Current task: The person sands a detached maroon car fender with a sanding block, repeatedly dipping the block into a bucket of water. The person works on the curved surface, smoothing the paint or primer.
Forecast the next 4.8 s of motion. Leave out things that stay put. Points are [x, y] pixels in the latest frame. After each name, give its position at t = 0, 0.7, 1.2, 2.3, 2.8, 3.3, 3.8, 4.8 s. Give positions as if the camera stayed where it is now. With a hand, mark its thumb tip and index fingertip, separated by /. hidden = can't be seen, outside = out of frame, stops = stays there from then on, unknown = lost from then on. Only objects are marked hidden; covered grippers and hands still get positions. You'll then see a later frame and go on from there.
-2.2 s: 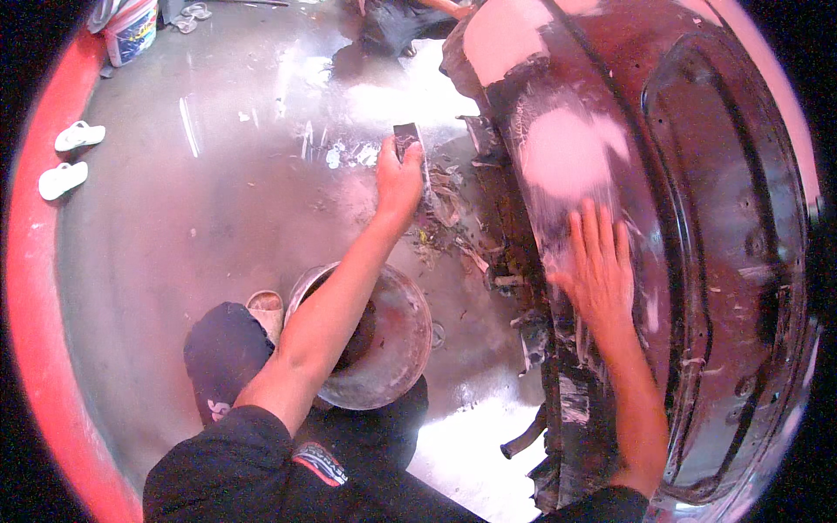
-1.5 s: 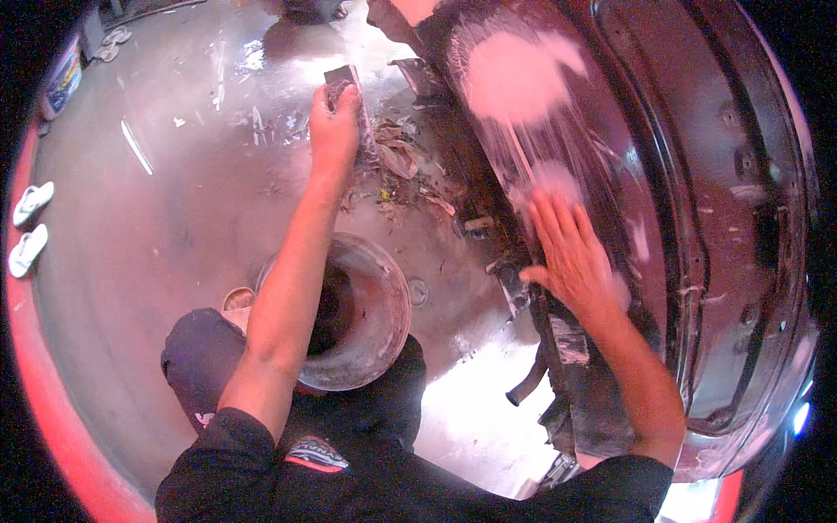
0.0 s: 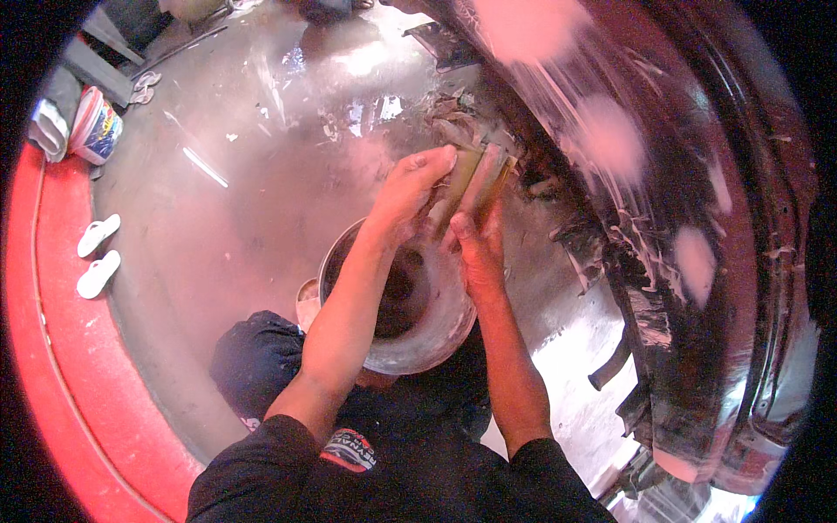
sanding block: [479, 187] [481, 249] [473, 271] stops
left hand: [456, 155]/[465, 159] [428, 247]/[422, 249] [385, 330]/[386, 312] [402, 304]/[395, 298] [381, 246]/[375, 240] [417, 287]/[414, 283] [402, 257]/[397, 248] [406, 274]/[404, 259]
right hand: [460, 212]/[482, 176] [468, 269]/[478, 242] [458, 296]/[482, 265] stops

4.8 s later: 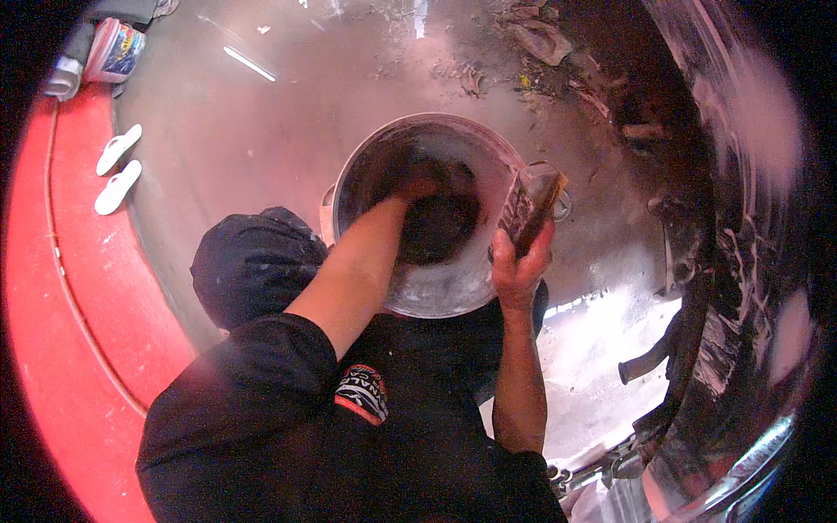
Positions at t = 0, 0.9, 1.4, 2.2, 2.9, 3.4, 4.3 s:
sanding block: [530, 209] [540, 215] [543, 219] [538, 212] [543, 205] [548, 230] [496, 238]
yellow-backed dark sandpaper sheet: hidden [426, 207] [445, 243] [408, 179] [447, 173] [442, 174] [439, 162]
left hand: [450, 186]/[450, 169] [468, 193]/[479, 189] [448, 179]/[440, 160] [444, 179]/[442, 184] [438, 158]/[457, 144] [427, 155]/[444, 138] [436, 124]/[448, 125]
right hand: [502, 231]/[539, 202] [519, 232]/[554, 203] [517, 237]/[556, 211] [515, 232]/[552, 203] [530, 220]/[546, 198] [543, 245]/[555, 203] [474, 269]/[520, 234]

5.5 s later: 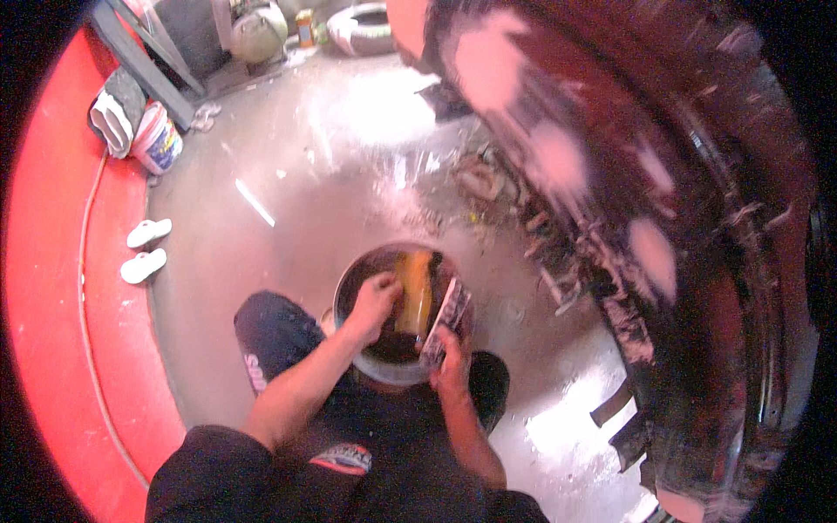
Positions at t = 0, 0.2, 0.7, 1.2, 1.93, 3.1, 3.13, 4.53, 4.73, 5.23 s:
sanding block: [446, 320] [448, 323] [439, 323] [414, 315] [419, 298] [438, 333] [438, 332] [421, 343] [429, 334] [456, 331]
yellow-backed dark sandpaper sheet: [416, 290] [421, 291] [416, 279] [391, 279] [379, 257] [423, 271] [427, 273] [402, 263] [407, 266] [422, 293]
left hand: [401, 285]/[405, 280] [401, 282]/[405, 278] [394, 276]/[390, 268] [374, 284]/[375, 269] [368, 262]/[364, 250] [403, 299]/[407, 287] [405, 299]/[408, 287] [382, 262]/[377, 256] [384, 264]/[379, 256] [396, 267]/[394, 256]
right hand: [442, 330]/[440, 317] [445, 333]/[439, 320] [448, 328]/[433, 320] [416, 320]/[424, 315] [417, 309]/[416, 303] [439, 335]/[433, 320] [438, 334]/[434, 319] [420, 319]/[419, 313] [423, 315]/[423, 317] [441, 323]/[454, 309]

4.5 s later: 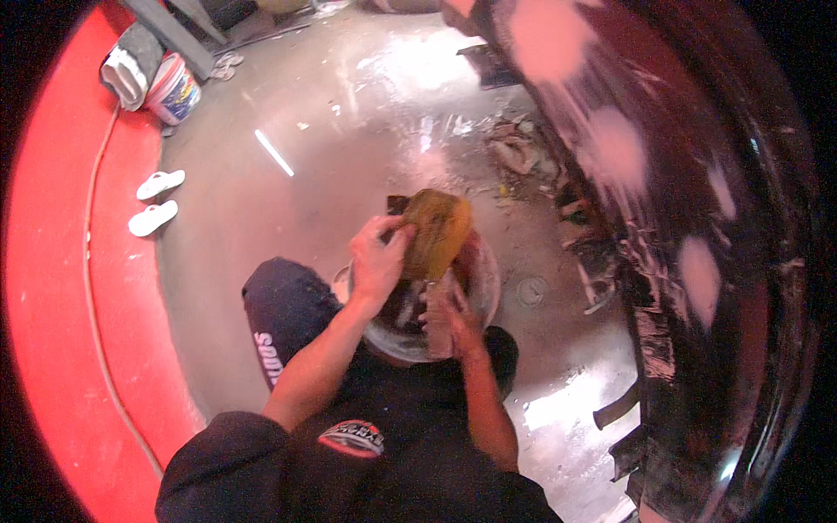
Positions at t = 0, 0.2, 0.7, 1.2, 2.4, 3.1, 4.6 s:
sanding block: [439, 318] [449, 309] [476, 307] [460, 311] [453, 245] [461, 250] [708, 306]
yellow-backed dark sandpaper sheet: [432, 233] [437, 237] [448, 265] [430, 251] [445, 255] [456, 260] [705, 272]
left hand: [410, 229]/[406, 222] [412, 231]/[407, 222] [425, 237]/[423, 224] [418, 221]/[416, 201] [438, 247]/[449, 246] [453, 248]/[457, 244] [663, 163]/[633, 87]
right hand: [442, 293]/[440, 285] [445, 289]/[444, 289] [461, 298]/[477, 285] [445, 299]/[464, 281] [447, 252]/[472, 231] [466, 253]/[482, 234] [684, 327]/[704, 290]

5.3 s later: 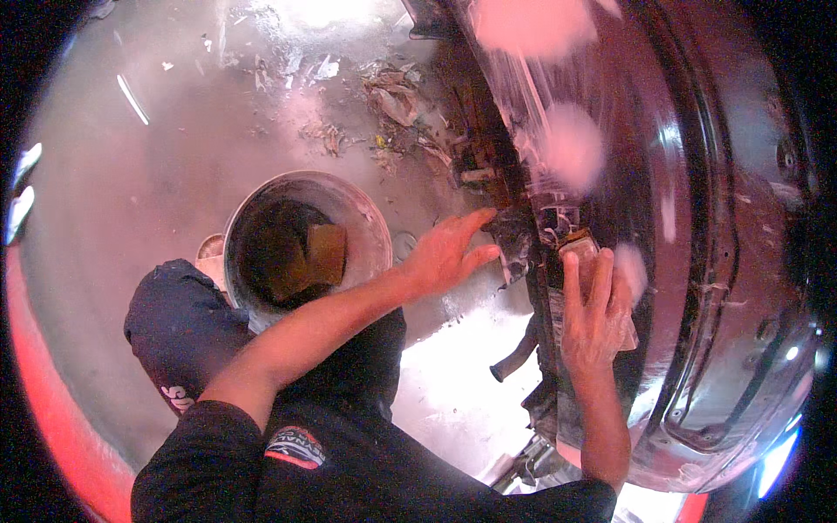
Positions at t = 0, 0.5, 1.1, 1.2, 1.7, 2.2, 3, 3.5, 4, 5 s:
sanding block: [595, 281] [580, 154] [553, 144] [568, 221] [589, 220] [605, 234] [620, 195] [606, 235] [619, 155] [628, 271]
yellow-backed dark sandpaper sheet: [579, 246] [571, 144] [549, 139] [563, 215] [584, 213] [597, 224] [614, 189] [601, 228] [614, 149] [624, 261]
right hand: [585, 290]/[576, 249] [561, 171]/[548, 119] [535, 158]/[519, 115] [542, 212]/[532, 172] [574, 217]/[559, 175] [599, 231]/[575, 184] [608, 199]/[583, 141] [595, 225]/[576, 179] [606, 156]/[576, 110] [608, 291]/[605, 245]

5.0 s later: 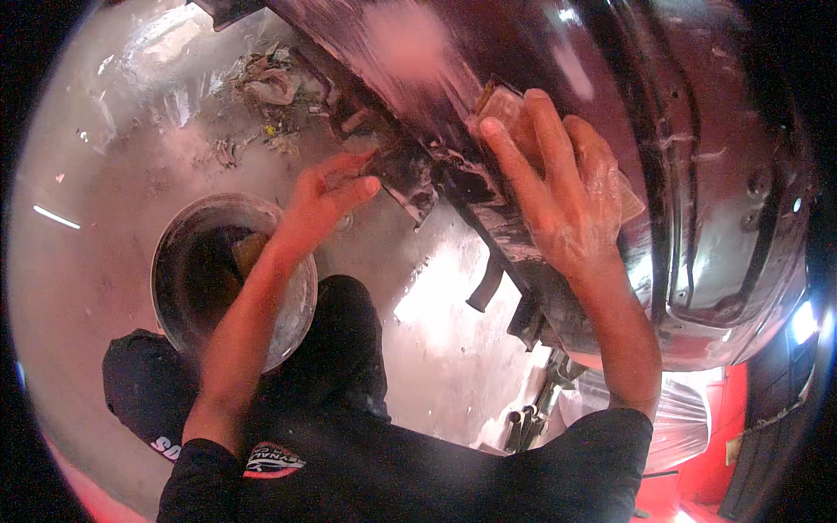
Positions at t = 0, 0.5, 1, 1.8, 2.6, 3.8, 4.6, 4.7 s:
sanding block: [547, 150] [536, 138] [529, 130] [551, 164] [586, 238] [589, 121] [529, 172] [489, 92]
yellow-backed dark sandpaper sheet: [536, 140] [527, 129] [521, 124] [545, 157] [582, 231] [580, 99] [517, 163] [479, 86]
right hand: [533, 183]/[500, 131] [536, 178]/[497, 128] [507, 160]/[481, 106] [532, 189]/[507, 138] [578, 231]/[554, 199] [565, 135]/[564, 76] [517, 166]/[474, 121] [490, 119]/[428, 68]

